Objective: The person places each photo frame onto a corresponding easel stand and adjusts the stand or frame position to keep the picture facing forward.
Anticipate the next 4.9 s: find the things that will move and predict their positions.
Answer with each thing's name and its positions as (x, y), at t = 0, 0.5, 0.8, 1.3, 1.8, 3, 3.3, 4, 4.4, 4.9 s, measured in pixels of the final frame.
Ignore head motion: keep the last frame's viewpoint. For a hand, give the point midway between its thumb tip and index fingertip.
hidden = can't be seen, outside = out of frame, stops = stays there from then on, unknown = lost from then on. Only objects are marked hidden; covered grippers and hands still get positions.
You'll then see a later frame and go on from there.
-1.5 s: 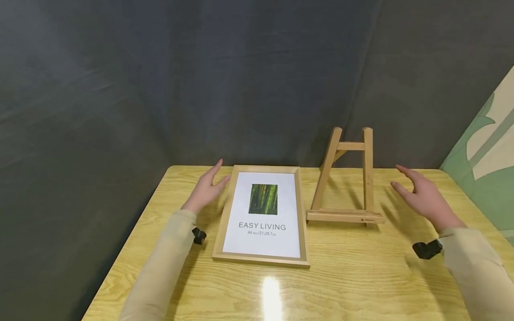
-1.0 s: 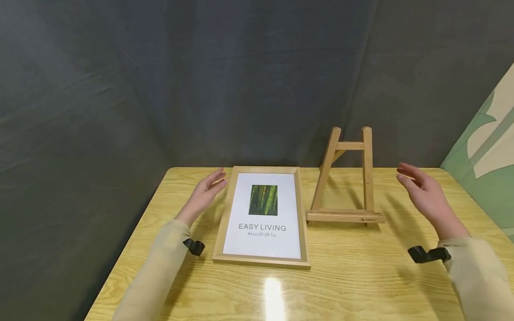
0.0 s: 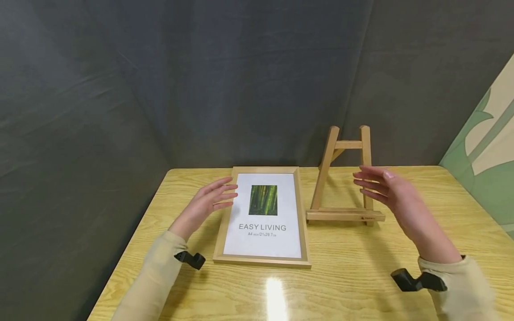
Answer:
wooden photo frame with EASY LIVING print: (263, 213) (263, 213) (263, 213) (263, 213) (263, 213) (253, 213) (253, 213) (253, 213) (253, 209) (252, 204)
left hand: (235, 183) (236, 183) (231, 183) (225, 187) (223, 187) (219, 192) (221, 193) (224, 193) (224, 195) (219, 193)
right hand: (374, 172) (330, 182) (307, 183) (300, 178) (304, 176) (299, 180) (299, 181) (295, 183) (292, 180) (294, 178)

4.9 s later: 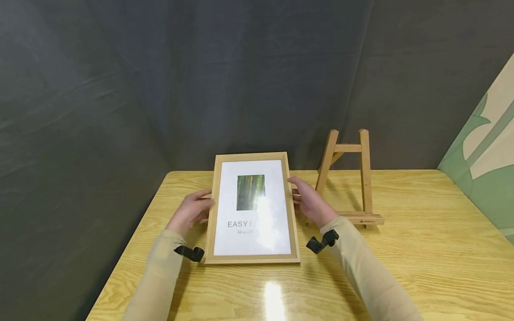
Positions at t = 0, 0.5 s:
wooden photo frame with EASY LIVING print: (251, 206) (251, 191)
left hand: (219, 195) (215, 183)
right hand: (294, 180) (301, 172)

